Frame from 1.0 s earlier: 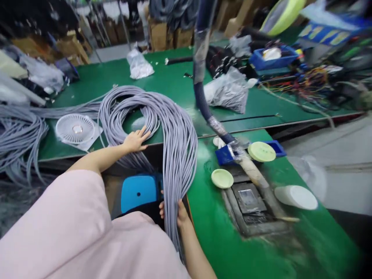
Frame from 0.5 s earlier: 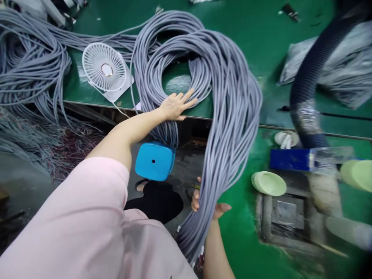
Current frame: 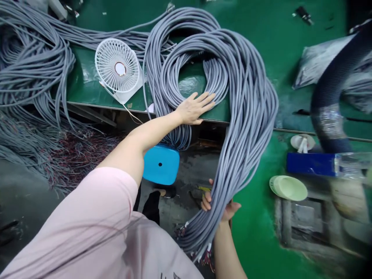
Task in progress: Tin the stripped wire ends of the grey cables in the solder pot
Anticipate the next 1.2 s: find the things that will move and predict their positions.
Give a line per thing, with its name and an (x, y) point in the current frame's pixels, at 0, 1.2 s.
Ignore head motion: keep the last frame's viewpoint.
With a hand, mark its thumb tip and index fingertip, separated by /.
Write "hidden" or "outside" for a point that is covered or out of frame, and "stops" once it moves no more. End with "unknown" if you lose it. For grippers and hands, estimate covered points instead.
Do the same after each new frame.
coiled bundle of grey cables: (224, 66) (230, 73)
right hand: (240, 204)/(211, 180) (205, 184)/(189, 171)

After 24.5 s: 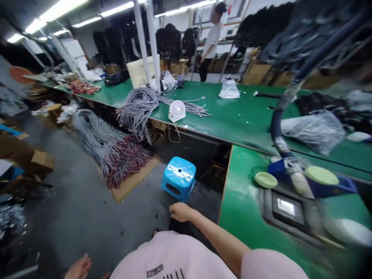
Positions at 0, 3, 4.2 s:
small white desk fan: (177, 111) (188, 102) (182, 106)
right hand: (171, 218)/(171, 216) (205, 121)/(203, 118) (189, 121)/(186, 121)

